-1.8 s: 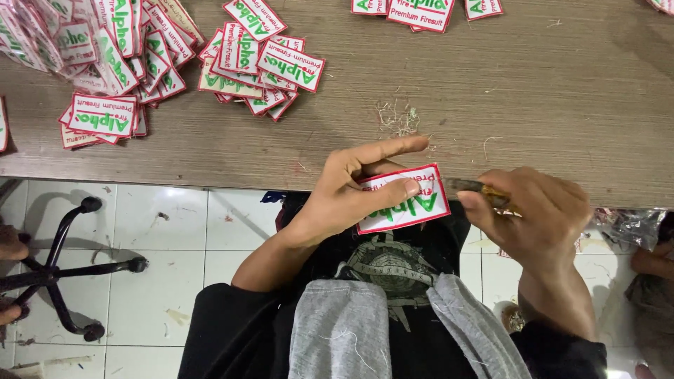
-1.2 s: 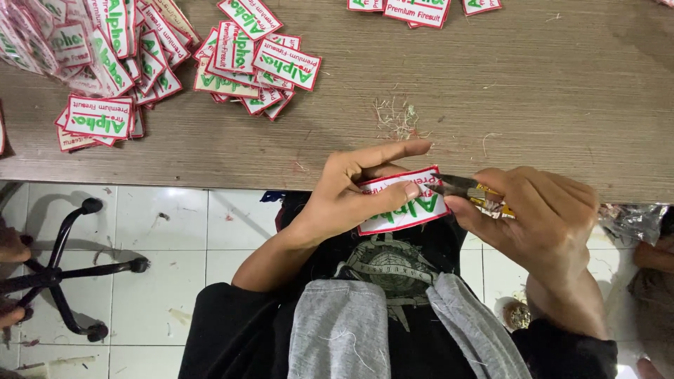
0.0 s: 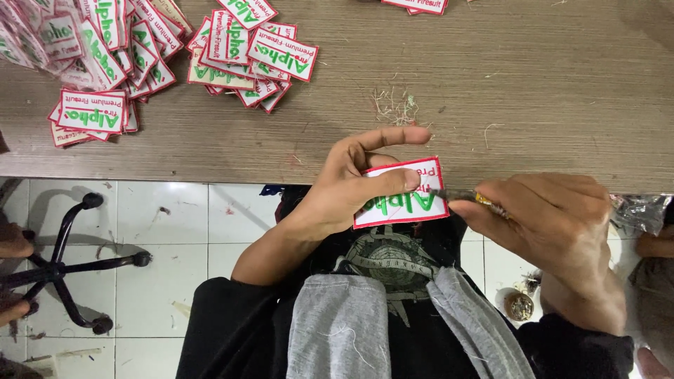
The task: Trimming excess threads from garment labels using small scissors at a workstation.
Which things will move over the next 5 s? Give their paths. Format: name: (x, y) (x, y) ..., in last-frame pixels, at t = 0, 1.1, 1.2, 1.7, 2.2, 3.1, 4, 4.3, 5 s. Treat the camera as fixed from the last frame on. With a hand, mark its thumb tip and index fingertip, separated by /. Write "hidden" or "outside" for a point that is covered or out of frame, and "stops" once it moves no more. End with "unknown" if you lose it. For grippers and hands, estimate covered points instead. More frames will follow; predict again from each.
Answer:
red-bordered Alpha garment label: (400, 194) (404, 190) (403, 192) (402, 188) (398, 198) (405, 201) (414, 165) (417, 156) (411, 165)
yellow-handled thread snips: (477, 198) (474, 181) (480, 179) (485, 185) (469, 194) (497, 173) (478, 157) (449, 158) (482, 152)
left hand: (417, 179)/(428, 135) (412, 173)/(416, 126) (413, 174)/(415, 128) (404, 167)/(406, 141) (407, 178)/(411, 152) (413, 182)/(418, 147) (403, 162)/(411, 156) (399, 148)/(408, 143) (399, 145)/(410, 145)
right hand: (455, 194)/(491, 205) (456, 185)/(482, 191) (464, 187)/(488, 182) (464, 205)/(480, 185) (450, 195)/(479, 199) (477, 191)/(494, 178) (450, 157)/(480, 139) (426, 163)/(454, 162) (439, 153)/(473, 124)

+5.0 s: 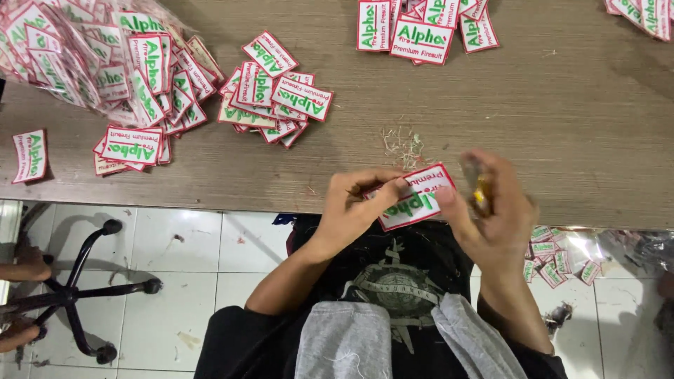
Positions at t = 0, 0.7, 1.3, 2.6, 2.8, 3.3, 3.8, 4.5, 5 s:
red-bordered Alpha garment label: (414, 197) (383, 183) (386, 197) (387, 194) (387, 197) (389, 203) (391, 205) (395, 203) (397, 201)
yellow-handled thread snips: (478, 185) (452, 195) (448, 200) (451, 197) (450, 190) (446, 190) (453, 194) (455, 210) (449, 214)
left hand: (403, 178)/(413, 178) (401, 191)/(391, 201) (403, 203)/(399, 210) (391, 187)/(387, 197) (391, 188)/(387, 198) (397, 187)/(367, 216) (397, 189)/(368, 217) (384, 174)/(366, 209) (388, 172)/(392, 202)
right hand: (439, 186)/(469, 160) (435, 195)/(459, 182) (435, 198)/(457, 189) (459, 206)/(447, 189) (425, 195)/(453, 176) (424, 200)/(452, 181) (437, 205)/(461, 187) (439, 221)/(462, 206) (433, 220)/(462, 210)

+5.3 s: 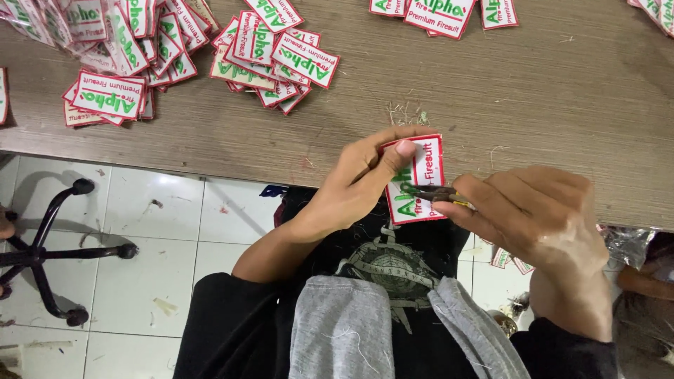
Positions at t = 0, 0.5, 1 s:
red-bordered Alpha garment label: (414, 179) (438, 163) (417, 165)
yellow-handled thread snips: (451, 196) (491, 183) (470, 193)
left hand: (412, 142)/(435, 138) (381, 149)/(399, 110) (421, 176)/(425, 169)
right hand: (434, 201)/(467, 194) (458, 176)/(477, 194) (436, 186)/(438, 173)

